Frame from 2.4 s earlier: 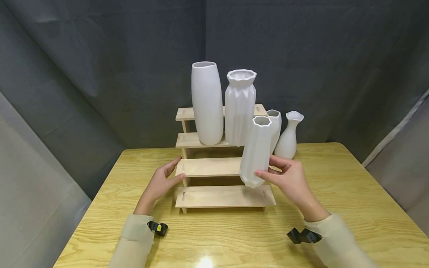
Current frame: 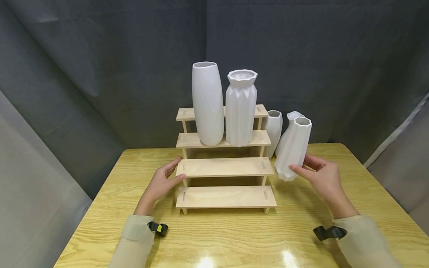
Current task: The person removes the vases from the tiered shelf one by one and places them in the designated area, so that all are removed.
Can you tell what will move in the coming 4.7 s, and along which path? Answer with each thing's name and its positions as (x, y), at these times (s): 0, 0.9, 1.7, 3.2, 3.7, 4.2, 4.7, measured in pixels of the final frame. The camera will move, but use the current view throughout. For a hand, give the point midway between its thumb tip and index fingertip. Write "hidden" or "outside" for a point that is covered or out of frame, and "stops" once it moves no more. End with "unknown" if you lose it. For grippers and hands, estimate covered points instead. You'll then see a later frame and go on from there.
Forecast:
slim tapered white faceted vase: (294, 149) (282, 147) (277, 147) (275, 145) (274, 146) (274, 146) (276, 142)
right hand: (300, 158) (289, 157) (285, 156) (280, 155) (279, 156) (279, 155) (284, 155)

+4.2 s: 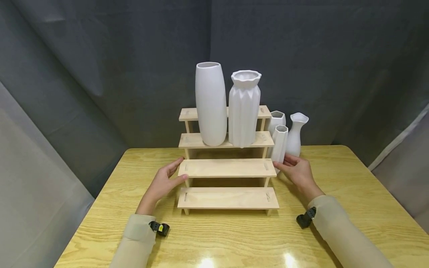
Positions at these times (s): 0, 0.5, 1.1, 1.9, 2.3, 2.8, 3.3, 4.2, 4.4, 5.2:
right hand: (282, 157) (287, 156) (291, 158) (287, 156) (280, 151) (270, 142) (266, 137) (260, 128) (258, 127) (249, 126)

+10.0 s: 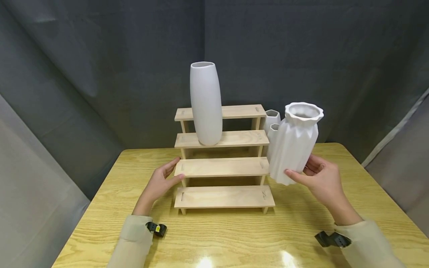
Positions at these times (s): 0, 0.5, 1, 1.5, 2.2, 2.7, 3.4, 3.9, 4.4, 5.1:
wide ribbed white vase with flared rim: (294, 144) (301, 146) (303, 148) (304, 148) (299, 147) (299, 147) (299, 148) (296, 149) stops

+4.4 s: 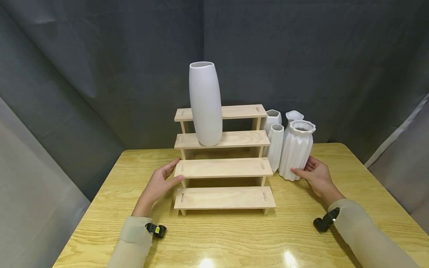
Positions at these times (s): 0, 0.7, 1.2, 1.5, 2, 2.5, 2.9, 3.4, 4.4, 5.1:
right hand: (300, 160) (299, 162) (300, 162) (302, 161) (306, 161) (308, 162) (310, 165) (309, 165) (304, 165) (293, 164)

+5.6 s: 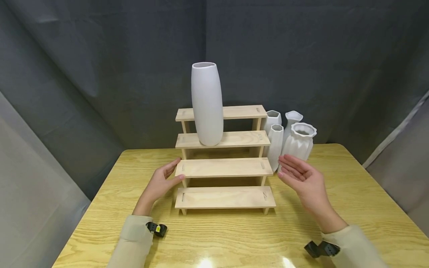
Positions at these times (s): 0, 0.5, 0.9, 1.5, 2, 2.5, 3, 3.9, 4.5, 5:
right hand: (286, 164) (278, 159) (270, 155) (261, 150) (256, 146) (250, 142) (246, 139) (236, 133) (231, 129) (225, 127)

